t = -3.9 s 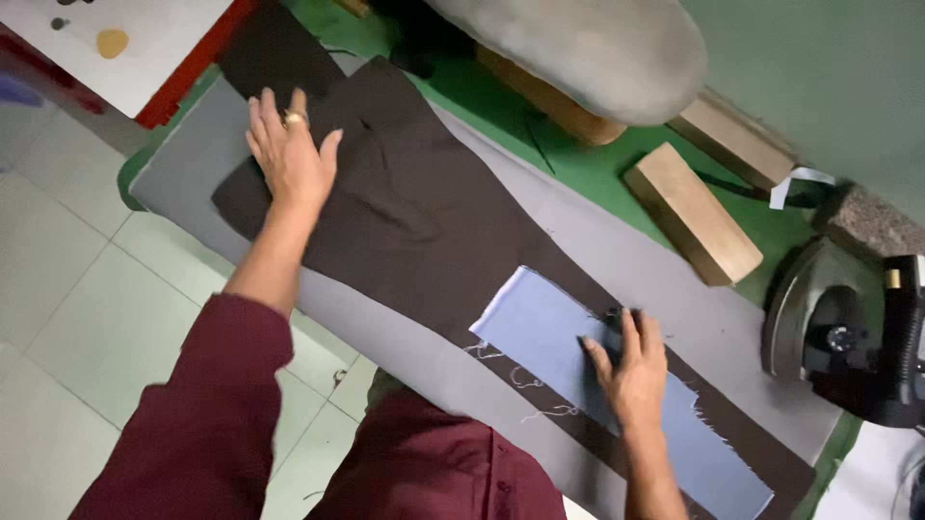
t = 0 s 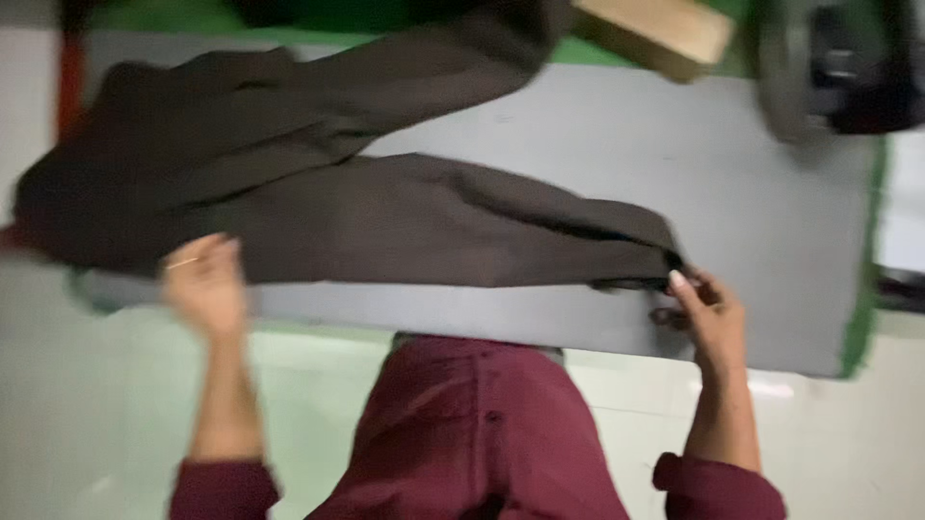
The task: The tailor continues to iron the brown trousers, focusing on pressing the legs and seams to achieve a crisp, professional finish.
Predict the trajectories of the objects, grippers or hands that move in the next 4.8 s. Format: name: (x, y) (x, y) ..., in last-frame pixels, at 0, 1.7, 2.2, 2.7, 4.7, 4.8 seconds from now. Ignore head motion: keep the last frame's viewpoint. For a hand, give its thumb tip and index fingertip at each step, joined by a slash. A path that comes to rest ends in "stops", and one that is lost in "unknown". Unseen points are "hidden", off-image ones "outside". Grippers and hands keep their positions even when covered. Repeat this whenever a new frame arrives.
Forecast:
dark brown trousers: (303, 195) (345, 227) (345, 183) (370, 106) (303, 233) (313, 231)
left hand: (218, 255)/(208, 250) (305, 298)/(305, 295) (136, 137)/(154, 136) (32, 235)/(26, 211) unknown

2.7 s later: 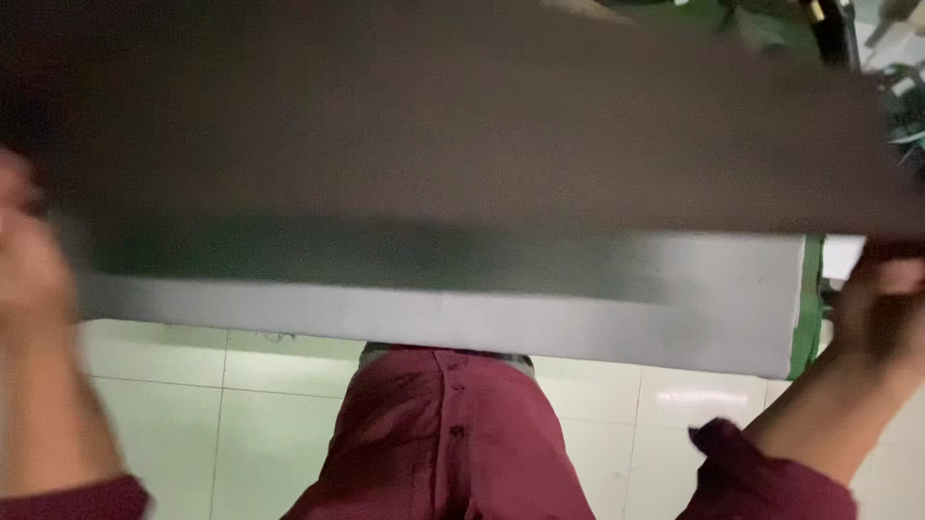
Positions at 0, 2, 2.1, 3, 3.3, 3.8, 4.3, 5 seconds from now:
dark brown trousers: (376, 123) (319, 240) (335, 238) (318, 256) (237, 181) (266, 205) (237, 186) (293, 222)
grey padded pressing stand: outside outside outside outside outside outside outside (643, 216)
light wooden clapper block: (625, 58) (625, 58) (625, 58) (625, 58) (625, 58) (614, 41) (649, 16) (649, 16)
right hand: outside (694, 288)/(701, 293) (699, 288)/(703, 294) (700, 280)/(694, 285) (574, 243)/(574, 238) (583, 92)/(606, 39) outside (689, 369)/(674, 343)

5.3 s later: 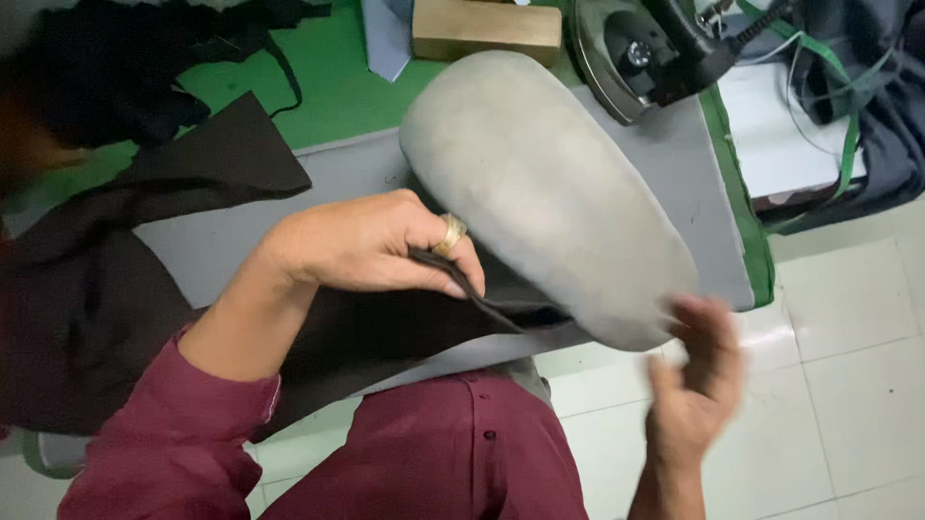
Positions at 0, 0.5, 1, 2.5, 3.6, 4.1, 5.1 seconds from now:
dark brown trousers: (137, 325) (366, 379) (261, 260) (116, 227) (263, 249) stops
blue pressing cloth: (389, 35) (389, 35) (389, 35) (389, 35) outside (639, 223) (577, 187)
left hand: (459, 301)/(484, 300) (592, 217)/(596, 174) (512, 215)/(526, 205) (318, 127)/(317, 125) outside (588, 311)/(625, 192) (563, 185)/(568, 108)
right hand: (649, 363)/(712, 312) (708, 334)/(736, 337) (624, 285)/(628, 280) (506, 251)/(519, 171) (506, 247)/(515, 175) (655, 217)/(654, 224) (748, 302)/(791, 275)

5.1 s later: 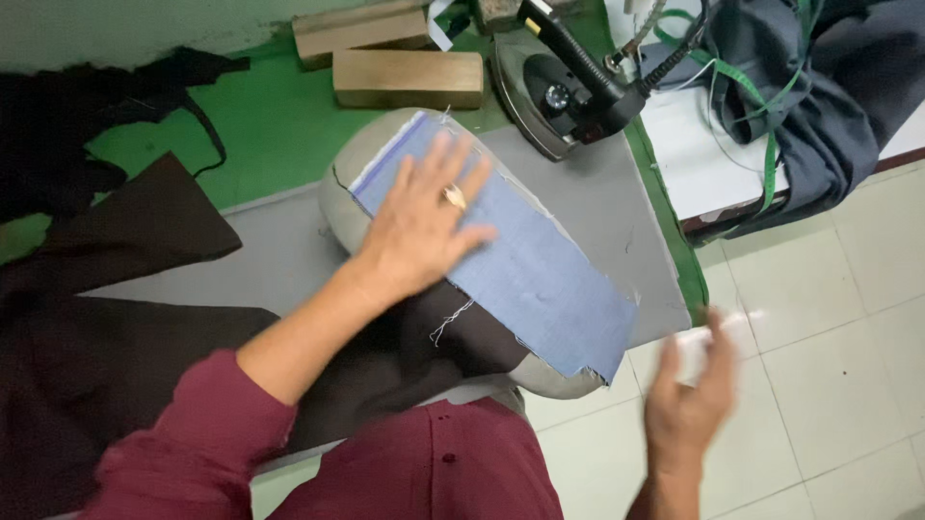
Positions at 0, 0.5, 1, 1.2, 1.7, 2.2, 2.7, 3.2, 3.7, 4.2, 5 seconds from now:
blue pressing cloth: (499, 253) (521, 199) (498, 296) stops
steam iron with black handle: (564, 90) (564, 90) (595, 105) (625, 203) (527, 252) (472, 196) (421, 161) (541, 252) (587, 314) (511, 228) (447, 163)
left hand: (493, 242)/(489, 168) (507, 263)/(493, 203) (510, 276)/(481, 211) (456, 234)/(437, 182) (352, 256)/(321, 236) (378, 286)/(354, 277) (601, 393)/(572, 317) (432, 207)/(435, 147) (460, 242)/(467, 185) (425, 233)/(429, 209) (607, 390)/(585, 314)
right hand: (675, 347)/(711, 320) (580, 112)/(594, 100) (575, 35)/(593, 49) (613, 166)/(644, 178) (465, 194)/(533, 211) (392, 158)/(442, 135) (322, 111)/(340, 44) (490, 207)/(544, 215) (555, 265)/(608, 293) (448, 165)/(511, 185) (367, 97)/(415, 103)

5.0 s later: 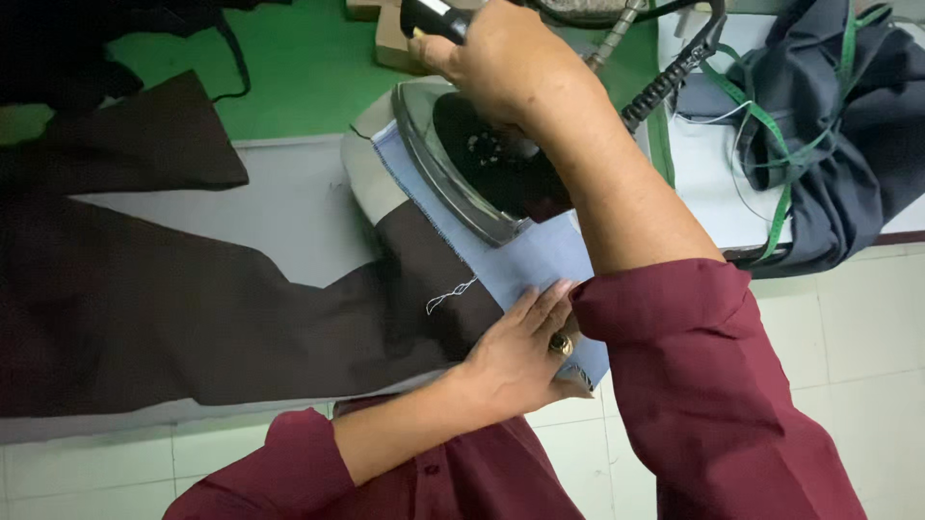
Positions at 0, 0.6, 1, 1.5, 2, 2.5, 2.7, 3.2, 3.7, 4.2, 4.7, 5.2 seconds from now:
steam iron with black handle: (480, 144) (608, 290) (695, 362) (612, 302) (525, 194) (500, 180) (507, 177) (503, 180) (502, 181) (552, 235) (563, 140) (543, 99)
light wooden clapper block: (397, 40) (397, 40) (397, 40) (397, 40) (397, 40) (397, 40) (397, 40) (397, 40) (397, 40) (397, 40) (454, 48) (333, 115)
left hand: (592, 400)/(584, 323) (438, 190)/(433, 127) (490, 212)/(490, 157) (425, 171)/(407, 105) (469, 311)/(465, 275) (587, 409)/(590, 338) (588, 413)/(607, 337) (587, 424)/(583, 388) (367, 293)/(367, 281) (315, 145)/(304, 115) (454, 101)/(474, 38) (360, 158)/(340, 102)
right hand: (418, 56)/(462, 75) (532, 192)/(576, 199) (586, 265)/(618, 270) (529, 216)/(578, 229) (445, 124)/(519, 147) (440, 106)/(429, 93) (452, 107)/(423, 88) (425, 98)/(465, 90) (436, 87)/(460, 76) (492, 165)/(538, 179) (537, 223)/(594, 254) (506, 173)/(573, 205)

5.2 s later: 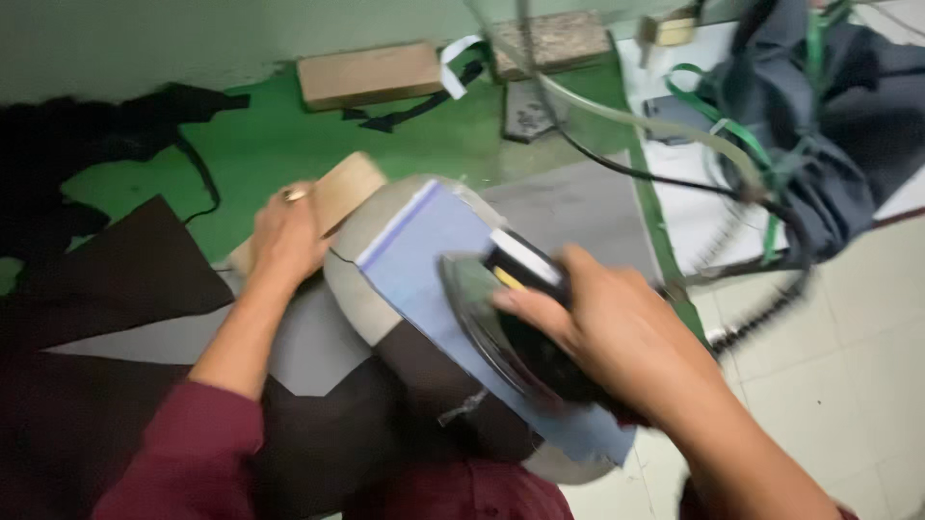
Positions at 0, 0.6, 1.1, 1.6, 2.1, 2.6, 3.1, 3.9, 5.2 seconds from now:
dark brown trousers: (137, 397) (137, 397) (137, 397) (137, 397) (137, 397) (137, 397) (137, 397) (170, 439) (146, 438)
blue pressing cloth: (462, 318) (462, 318) (462, 318) (462, 318) (462, 318) (516, 310) (484, 140) (414, 184) (414, 184)
steam iron with black handle: (535, 332) outside outside (686, 231) (610, 170) (604, 220) stops
light wooden clapper block: (306, 217) (417, 316) (545, 344) (529, 301) (598, 378) (269, 188) (277, 230) stops
left hand: (341, 245)/(311, 192) (398, 307)/(373, 209) (525, 405)/(582, 348) (525, 363)/(561, 306) (598, 431)/(644, 405) (330, 209)/(292, 153) (346, 283)/(344, 275) (378, 386)/(366, 372) (452, 324)/(443, 319)
right hand: (498, 301)/(572, 316) (562, 358)/(598, 345) (759, 441)/(788, 463) (626, 171)/(650, 184) (588, 102)/(612, 125) (643, 401)/(624, 388) (687, 39)/(685, 65) (527, 319)/(524, 293) (490, 358)/(496, 288)

